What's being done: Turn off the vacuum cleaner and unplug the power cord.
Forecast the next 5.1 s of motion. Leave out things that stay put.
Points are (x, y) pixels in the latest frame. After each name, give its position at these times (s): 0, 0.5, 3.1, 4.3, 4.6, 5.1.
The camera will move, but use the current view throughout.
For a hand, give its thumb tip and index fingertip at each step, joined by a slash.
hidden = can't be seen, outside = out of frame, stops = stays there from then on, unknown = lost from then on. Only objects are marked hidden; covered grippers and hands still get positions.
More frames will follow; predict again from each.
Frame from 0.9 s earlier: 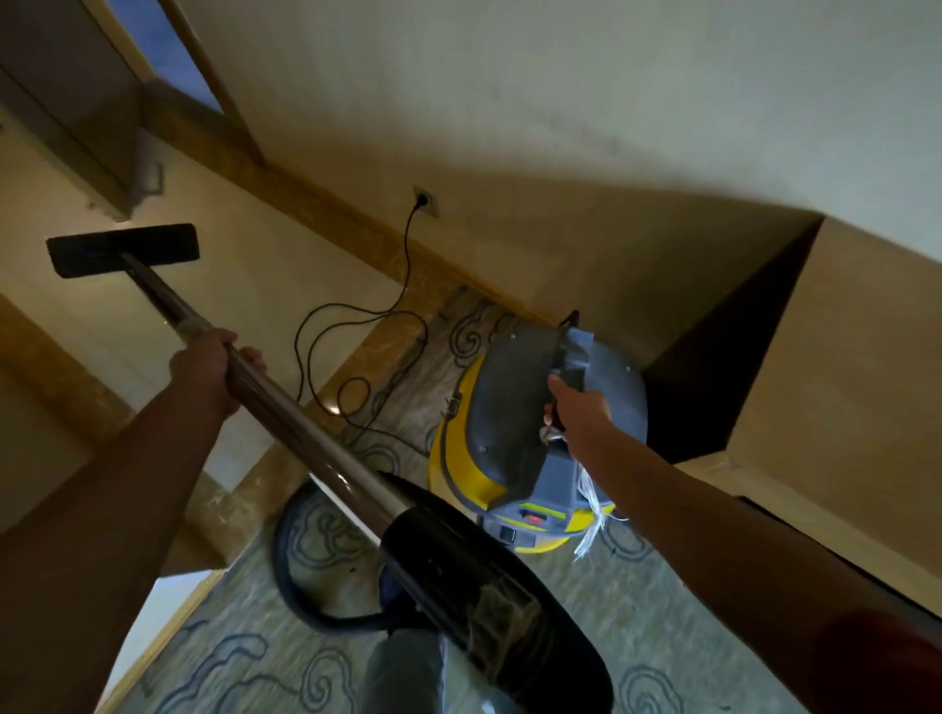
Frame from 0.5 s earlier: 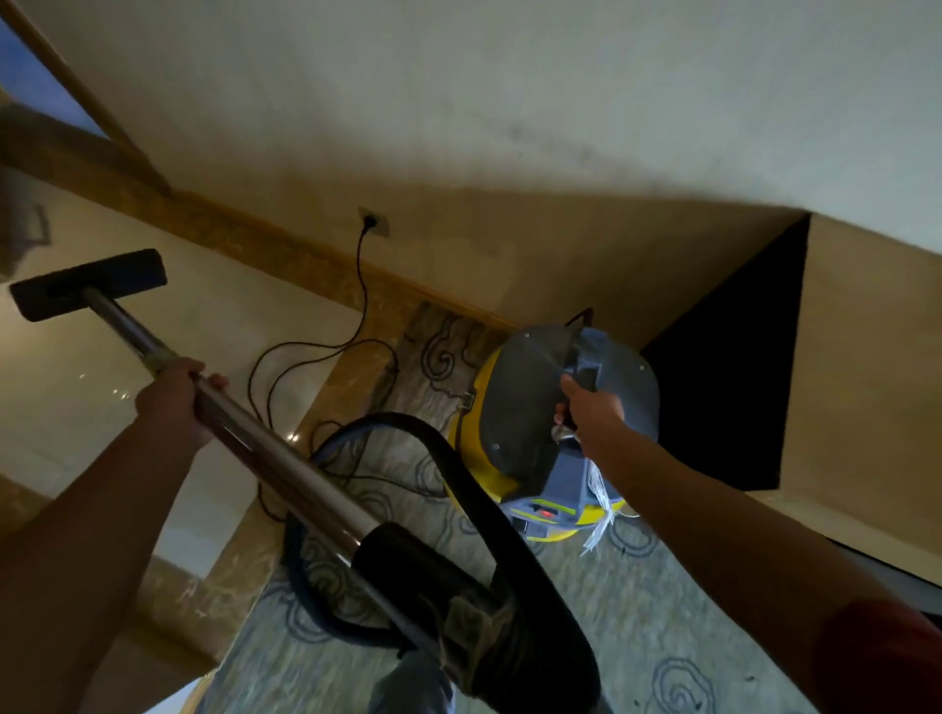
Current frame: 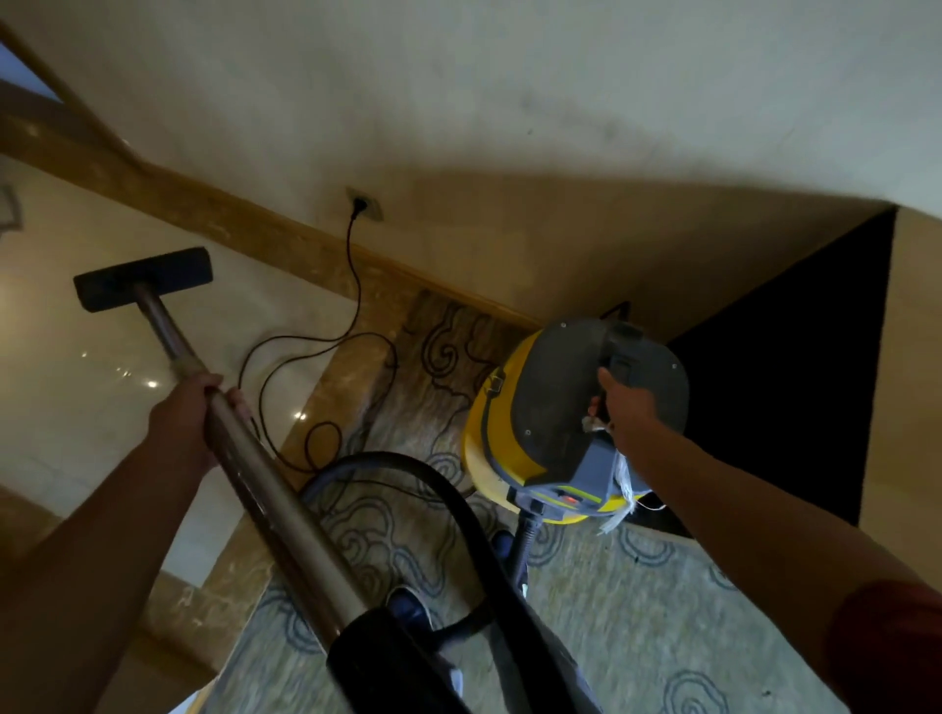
yellow and gray vacuum canister: (574, 417) (579, 379) (567, 394) stops
metal vacuum wand with black hose and floor nozzle: (243, 459) (249, 439) (631, 26) (627, 127) (640, 138) (674, 139)
left hand: (224, 379)/(222, 389) (220, 367)/(215, 373) (521, 214)/(550, 206) (557, 216)/(565, 227) (568, 215)/(572, 230) (558, 232)/(570, 244)
right hand: (598, 371)/(599, 395) (606, 326)/(604, 348) outside (675, 64)/(672, 56) (683, 81)/(679, 67) (708, 135)/(705, 97)

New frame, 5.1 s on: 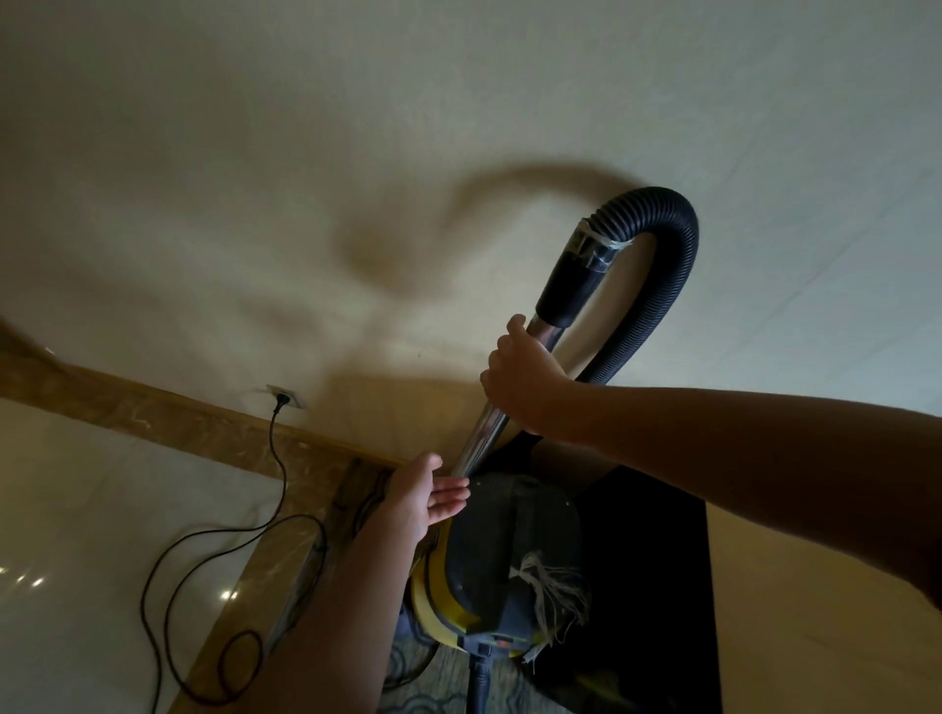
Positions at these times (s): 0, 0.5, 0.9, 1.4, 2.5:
left hand: (436, 461)/(448, 469) (409, 485)/(423, 489) (363, 477)/(379, 477) (225, 428)/(215, 416) (273, 413)/(258, 405)
right hand: (528, 396)/(521, 369) (521, 420)/(514, 395) (466, 415)/(451, 376) (298, 378)/(316, 357) (311, 423)/(329, 402)

